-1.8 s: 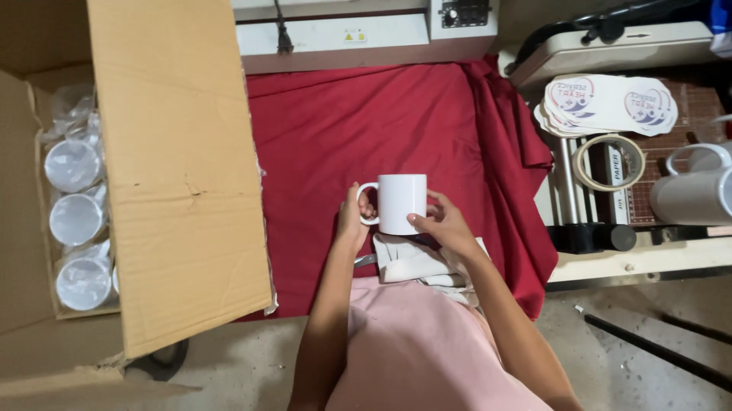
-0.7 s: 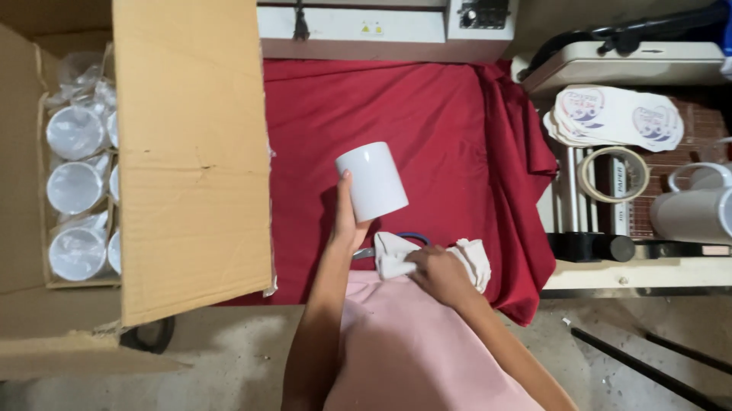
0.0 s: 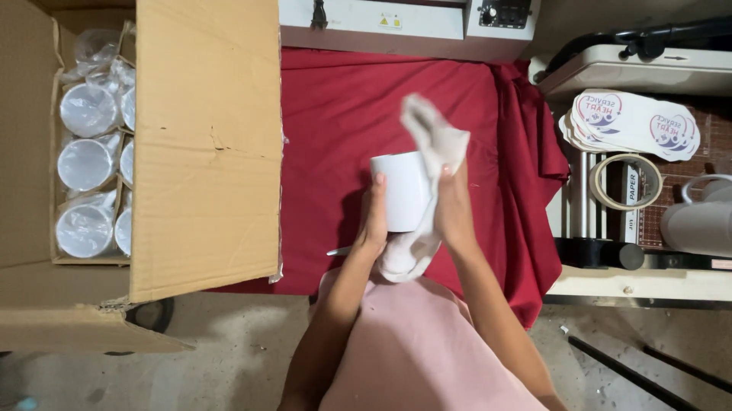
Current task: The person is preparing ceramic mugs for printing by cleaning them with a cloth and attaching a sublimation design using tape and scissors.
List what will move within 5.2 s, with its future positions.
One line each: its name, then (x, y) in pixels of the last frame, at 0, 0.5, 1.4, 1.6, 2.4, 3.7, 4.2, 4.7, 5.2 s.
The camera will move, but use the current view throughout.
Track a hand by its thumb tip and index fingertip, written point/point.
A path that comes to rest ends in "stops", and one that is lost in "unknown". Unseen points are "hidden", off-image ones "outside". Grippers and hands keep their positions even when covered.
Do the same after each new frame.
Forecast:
white ceramic mug: (400, 191) (405, 161) (409, 193) (422, 192) (397, 168) (427, 170) (450, 182) (473, 192) (444, 172)
white wiping cloth: (435, 177) (397, 187) (455, 187) (462, 158) (433, 184) (444, 184) (486, 185) (478, 241) (489, 208)
left hand: (379, 175)/(401, 170) (393, 174)/(394, 159) (351, 159)/(406, 162) (368, 166)/(412, 162) (376, 172)/(386, 162) (383, 188)/(410, 164) (377, 187)/(427, 169) (477, 218)/(439, 168) (474, 204)/(437, 150)
right hand: (445, 164)/(455, 134) (400, 223)/(387, 203) (471, 189)/(446, 179) (477, 170)/(440, 166) (455, 173)/(463, 172) (428, 188)/(476, 146) (485, 153)/(486, 134) (471, 174)/(474, 153) (494, 201)/(483, 189)

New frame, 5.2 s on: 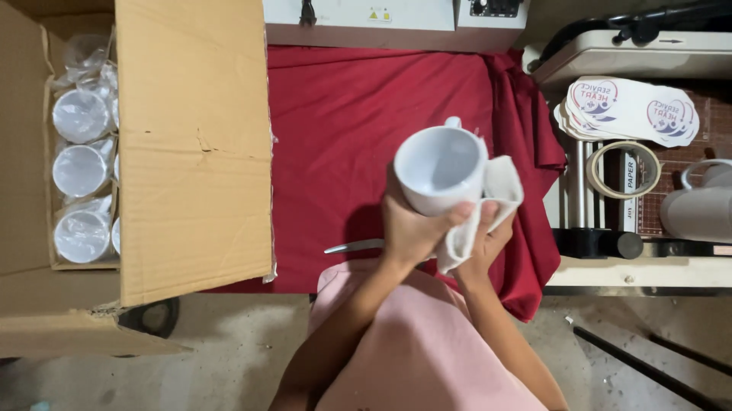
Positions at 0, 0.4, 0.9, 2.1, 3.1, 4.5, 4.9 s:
white ceramic mug: (440, 170) (418, 211) (410, 198) (386, 160) (391, 146) stops
white wiping cloth: (486, 205) (526, 191) (446, 234) (498, 229) (472, 209) stops
sublimation design paper: (633, 108) (633, 108) (633, 108) (633, 108) (643, 82) (425, 194) (398, 187)
left hand: (470, 203)/(432, 148) (391, 206)/(420, 172) (403, 208)/(408, 171) (400, 185)/(357, 146) (380, 184)/(361, 159) (404, 204)/(400, 181) (367, 196)/(362, 179)
right hand: (491, 199)/(481, 187) (478, 165)/(468, 151) (457, 188)/(433, 188) (528, 200)/(516, 196) (572, 110)/(621, 79) (443, 198)/(453, 191) (568, 165)/(592, 149)

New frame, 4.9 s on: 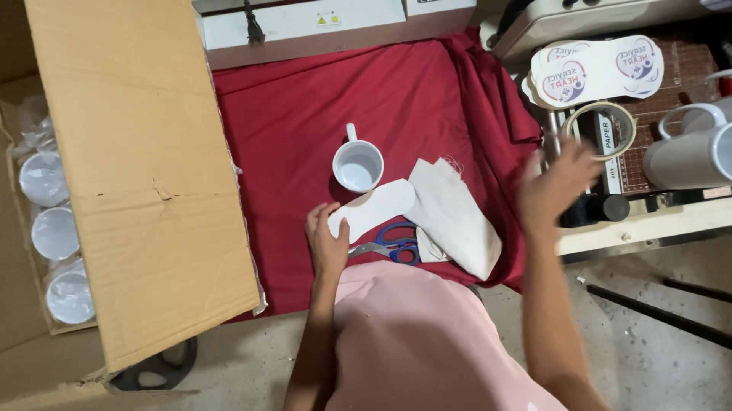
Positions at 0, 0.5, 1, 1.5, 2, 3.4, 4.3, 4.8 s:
sublimation design paper: (372, 209) (364, 214) (356, 220) (345, 228) stops
roll of masking tape: (599, 131) (506, 138) (411, 224) (366, 230) (368, 268) (350, 275) (358, 278) (361, 274)
blue-handled scissors: (385, 245) (385, 245) (407, 248) (430, 252) (454, 255) (430, 292) (410, 302) (408, 303)
left hand: (344, 220)/(336, 204) (380, 201)/(389, 188) (352, 215)/(386, 209) (368, 266)/(350, 235) (359, 341)/(345, 266) (343, 287)/(344, 276) (344, 296)/(346, 299) (343, 290)/(340, 284)
right hand: (538, 157)/(559, 138) (514, 184)/(512, 171) (415, 256)/(406, 243) (387, 260)/(385, 263) (439, 265)/(450, 250) (412, 345)/(433, 260) (403, 366)/(429, 304) (399, 364)/(425, 309)

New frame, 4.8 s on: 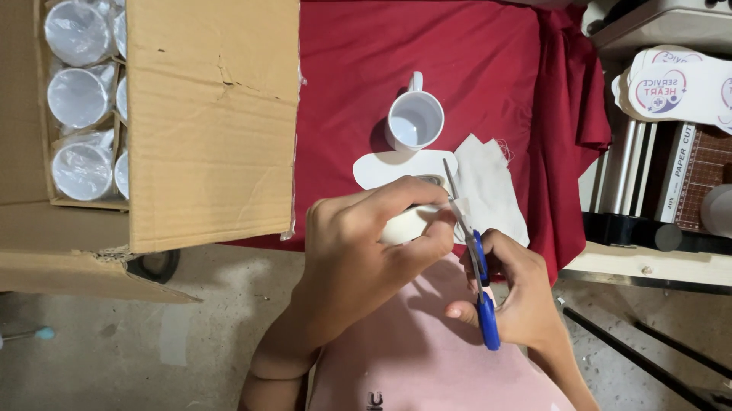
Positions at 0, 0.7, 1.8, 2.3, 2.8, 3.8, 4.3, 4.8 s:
roll of masking tape: (412, 219) (412, 218) (402, 201) (422, 175) (415, 180) (437, 186) (429, 179) (438, 182)
blue-handled scissors: (476, 257) (472, 257) (484, 253) (473, 252) (474, 251) (531, 216) (531, 215) (595, 182)
left hand: (437, 220)/(438, 212) (444, 219)/(440, 204) (437, 210)/(429, 180) (438, 235)/(436, 149) (431, 229)/(429, 161) (444, 197)/(463, 182) (445, 193)/(459, 179) (451, 186)/(464, 170)
right hand: (443, 314)/(475, 270) (439, 302)/(472, 272) (445, 288)/(483, 243) (451, 299)/(492, 249) (457, 299)/(495, 249) (514, 258)/(560, 226) (531, 257)/(561, 223) (523, 211)/(552, 194)

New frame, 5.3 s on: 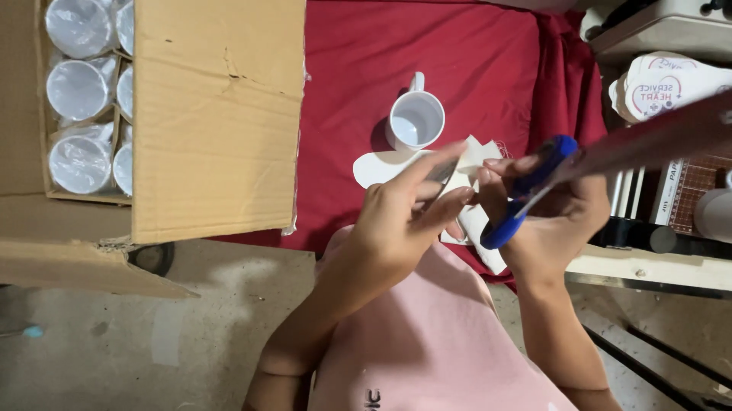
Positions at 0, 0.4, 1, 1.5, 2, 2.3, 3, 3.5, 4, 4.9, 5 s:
roll of masking tape: (453, 185) (445, 188) (435, 186) (437, 189) (439, 191) (440, 191) (426, 191) (452, 152) (449, 151) (422, 142) (424, 142)
blue-handled scissors: (560, 174) (560, 162) (532, 215) (528, 226) (528, 227) (530, 224) (548, 216) (551, 223) (548, 218) (500, 232) (469, 233)
left hand: (466, 199)/(468, 154) (462, 189)/(469, 165) (468, 186)/(469, 172) (472, 196)/(474, 183) (473, 195)/(478, 185) (476, 195)/(476, 187) (467, 189)/(463, 187) (469, 191)/(452, 113) (478, 213)/(447, 103) (453, 184)/(417, 98) (452, 183)/(418, 98)
right hand: (483, 173)/(527, 171) (489, 179)/(532, 158) (497, 284)/(548, 229) (499, 290)/(545, 253) (502, 293)/(542, 258) (505, 285)/(545, 261) (498, 272)/(548, 237) (526, 267)/(567, 231) (528, 250)/(587, 225) (502, 271)/(519, 233) (476, 269)/(486, 231)

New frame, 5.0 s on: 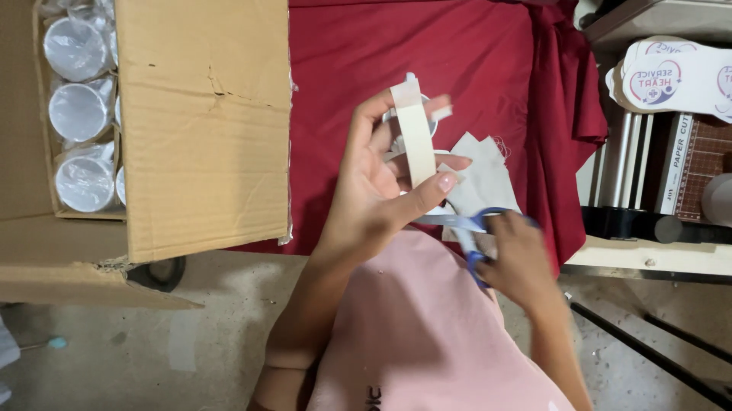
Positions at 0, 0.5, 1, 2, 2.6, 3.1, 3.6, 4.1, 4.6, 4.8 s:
roll of masking tape: (415, 137) (448, 158) (461, 169) (465, 219) (508, 223) (547, 164) stops
blue-handled scissors: (467, 227) (426, 251) (364, 224) (460, 212) stops
left hand: (446, 179)/(409, 91) (469, 192)/(452, 116) (477, 186)/(475, 144) (490, 227)/(456, 102) (399, 151)/(395, 93) (367, 133)/(430, 110) (413, 156)/(445, 115) (408, 162)/(429, 122) (347, 146)/(338, 135) (344, 152)/(334, 146)
right hand: (479, 260)/(487, 221) (424, 229)/(408, 203) (422, 211)/(418, 185) (471, 205)/(472, 169) (501, 203)/(507, 169) (555, 170)/(596, 158) (497, 180)/(491, 168) (471, 174)/(468, 173) (437, 174)/(485, 114) (425, 198)/(452, 132)

